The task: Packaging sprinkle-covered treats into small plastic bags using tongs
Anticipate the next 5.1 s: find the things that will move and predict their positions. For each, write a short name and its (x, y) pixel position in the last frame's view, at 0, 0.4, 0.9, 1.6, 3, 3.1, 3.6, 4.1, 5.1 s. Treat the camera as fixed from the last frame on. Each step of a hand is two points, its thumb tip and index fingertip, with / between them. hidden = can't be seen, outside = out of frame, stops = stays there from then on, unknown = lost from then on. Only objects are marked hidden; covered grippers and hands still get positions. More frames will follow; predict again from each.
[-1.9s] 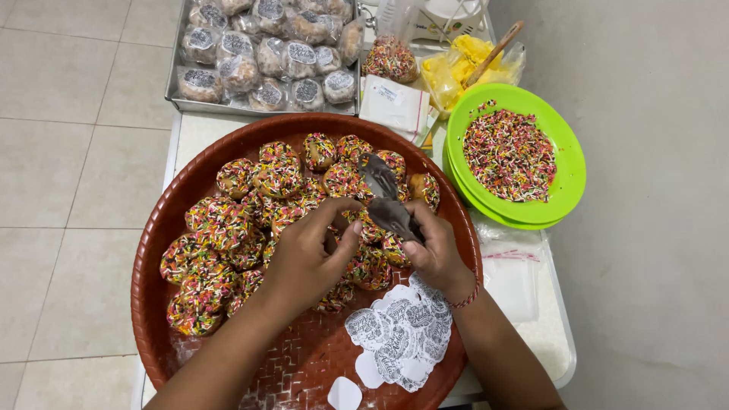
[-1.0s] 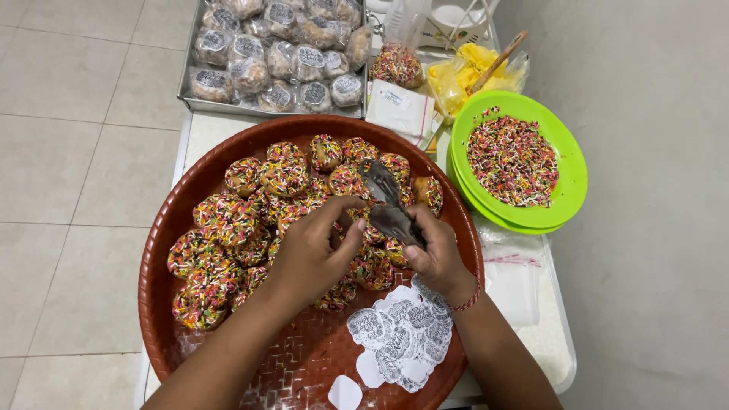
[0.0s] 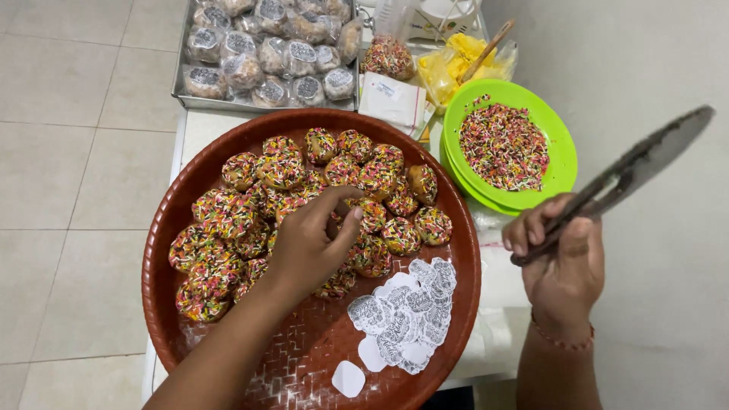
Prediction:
metal tongs: (615, 184) (559, 269) (503, 265) (550, 277) (472, 198) (450, 199) (448, 200) (439, 207) (441, 219)
small clear plastic bag: hidden hidden hidden hidden (397, 208) (384, 221) (373, 247) stops
left hand: (358, 214)/(361, 199) (357, 211)/(361, 201) (354, 206)/(359, 197) (360, 211)/(363, 200) (386, 242)/(380, 193) (375, 225)/(377, 199) (376, 234)/(378, 217) (377, 230)/(382, 218) (376, 224)/(379, 221)
right hand: (581, 225)/(550, 219) (527, 279)/(531, 291) (495, 283)/(498, 288) (534, 287)/(535, 282) (426, 214)/(418, 211) (410, 217)/(400, 215) (410, 219)/(401, 200) (405, 218)/(401, 214) (408, 229)/(404, 231)

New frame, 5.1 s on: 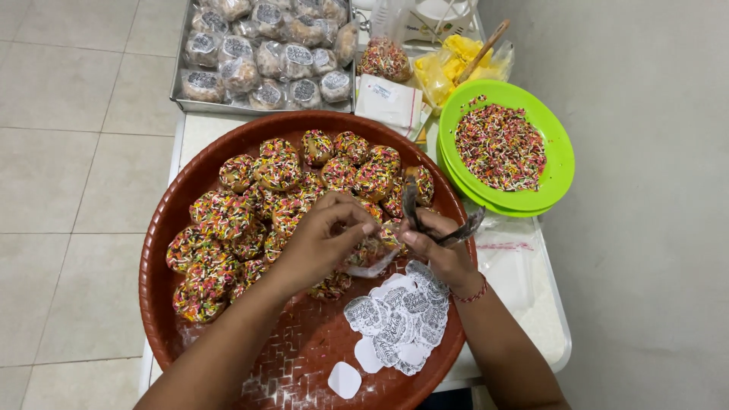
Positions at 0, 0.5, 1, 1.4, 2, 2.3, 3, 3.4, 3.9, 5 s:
metal tongs: (436, 222) (442, 228) (436, 232) (434, 224) (416, 235) (416, 232) (416, 215) (427, 214) (439, 217) (437, 215)
small clear plastic bag: (369, 251) (367, 253) (370, 253) (376, 250) (372, 269) (368, 249) (378, 239) (383, 242) (384, 239) (376, 231)
left hand: (370, 227)/(374, 225) (367, 221)/(367, 235) (378, 224)/(376, 239) (375, 224)/(362, 192) (376, 236)/(386, 226) (361, 218)/(366, 213) (391, 241)/(394, 220) (396, 255)/(403, 218) (398, 254)/(400, 215) (373, 251)/(378, 214)
right hand: (403, 232)/(399, 234) (409, 246)/(397, 240) (390, 256)/(391, 242) (392, 240)/(390, 233) (393, 246)/(389, 239) (394, 241)/(387, 232) (394, 236)/(397, 213) (398, 231)/(403, 206) (397, 231)/(403, 215) (408, 221)/(404, 213)

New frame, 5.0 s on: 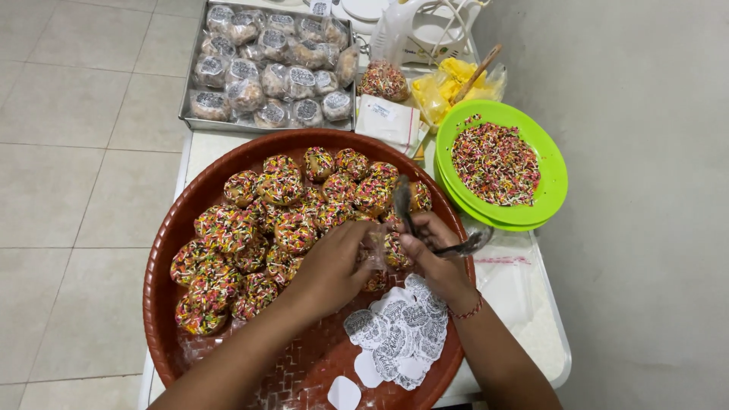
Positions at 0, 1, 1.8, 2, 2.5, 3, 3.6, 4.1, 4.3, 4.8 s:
metal tongs: (433, 230) (371, 236) (379, 243) (384, 242) (393, 215) (362, 229) (372, 228) stops
small clear plastic bag: (374, 246) (336, 224) (366, 238) (370, 240) (361, 193) (339, 219) (348, 218) (337, 215) (342, 220) (334, 212)
left hand: (371, 265)/(376, 229) (317, 241)/(331, 198) (335, 249)/(356, 217) (339, 252)/(363, 215) (362, 254)/(280, 151) (335, 206)/(308, 171) (336, 212)/(325, 171) (336, 209)/(343, 184) (316, 206)/(343, 175) (329, 205)/(338, 191)
right hand: (405, 236)/(402, 228) (375, 244)/(383, 232) (369, 254)/(380, 227) (371, 254)/(401, 215) (398, 232)/(400, 204) (372, 252)/(377, 207) (378, 247)/(381, 221) stops

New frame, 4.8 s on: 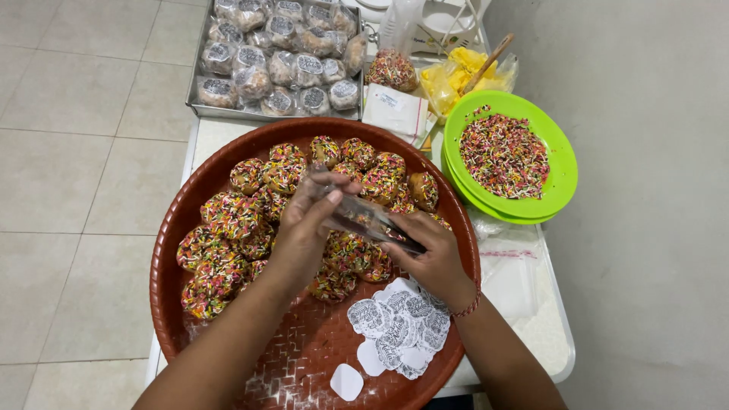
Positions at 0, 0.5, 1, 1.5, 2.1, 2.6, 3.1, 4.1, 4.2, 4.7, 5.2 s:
metal tongs: (376, 223) (376, 223) (406, 250) (400, 252) (405, 249) (407, 249) (412, 237) (399, 221) stops
small clear plastic bag: (342, 205) (269, 176) (262, 175) (263, 177) (271, 179) (289, 186) (299, 201) (320, 192) (320, 192) (332, 183) (326, 184)
sprinkle-covered treat: (349, 251) (349, 251) (349, 251) (349, 251) (351, 248) (344, 248) (353, 229) (342, 205) (342, 205) (352, 191) (347, 194)
left hand: (337, 197)/(346, 183) (259, 162)/(264, 148) (245, 163)/(257, 149) (246, 165)/(263, 150) (256, 166)/(276, 149) (273, 176)/(299, 154) (289, 190)/(317, 157) (321, 197)/(321, 149) (326, 197)/(322, 149) (339, 189)/(313, 166) (347, 196)/(318, 166)
right hand: (382, 245)/(385, 212) (389, 244)/(388, 211) (426, 273)/(419, 231) (417, 274)/(410, 234) (424, 271)/(415, 232) (424, 272)/(412, 225) (428, 261)/(419, 218) (415, 250)/(415, 206) (414, 250)/(415, 206) (414, 241)/(420, 197) (411, 243)/(416, 199)

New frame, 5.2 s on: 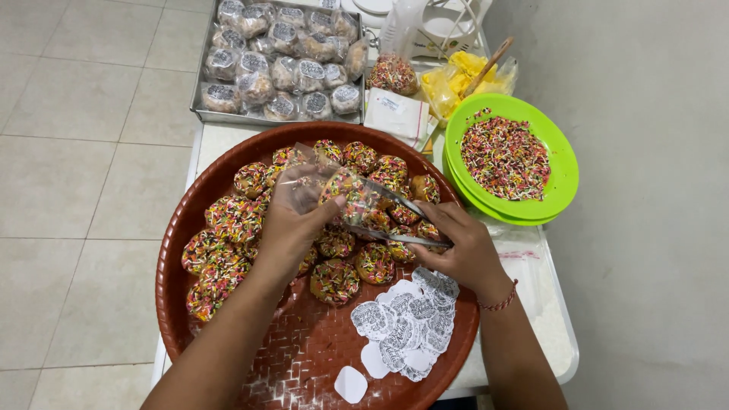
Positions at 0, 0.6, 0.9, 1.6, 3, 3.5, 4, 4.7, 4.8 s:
left hand: (346, 198)/(318, 169) (326, 188)/(299, 164) (340, 191)/(310, 163) (337, 196)/(307, 168) (342, 199)/(326, 175) (345, 204)/(327, 179) (347, 214)/(333, 200) (366, 220)/(357, 215) (365, 222)/(356, 217)
right hand: (410, 244)/(415, 200) (431, 235)/(419, 217) (430, 238)/(416, 222) (429, 239)/(416, 222) (422, 239)/(409, 223) stops

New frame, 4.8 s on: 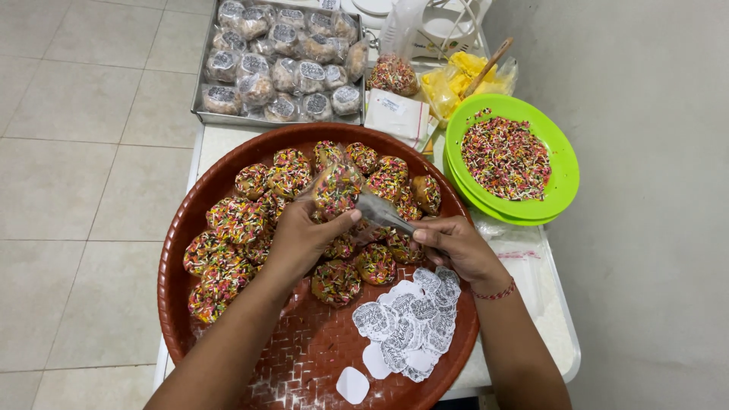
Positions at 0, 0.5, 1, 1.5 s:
metal tongs: (391, 216) (388, 220) (371, 240) (371, 238)
small clear plastic bag: (336, 189) (308, 175) (295, 169) (313, 166)
sprinkle-covered treat: (337, 189) (302, 170) (285, 159) (314, 156)
left hand: (364, 222)/(355, 217) (330, 187)/(316, 182) (311, 179)/(281, 163) (311, 190)/(276, 152)
right hand: (417, 236)/(405, 221) (416, 238)/(406, 218) (390, 266)/(387, 223) (386, 265)/(385, 221)

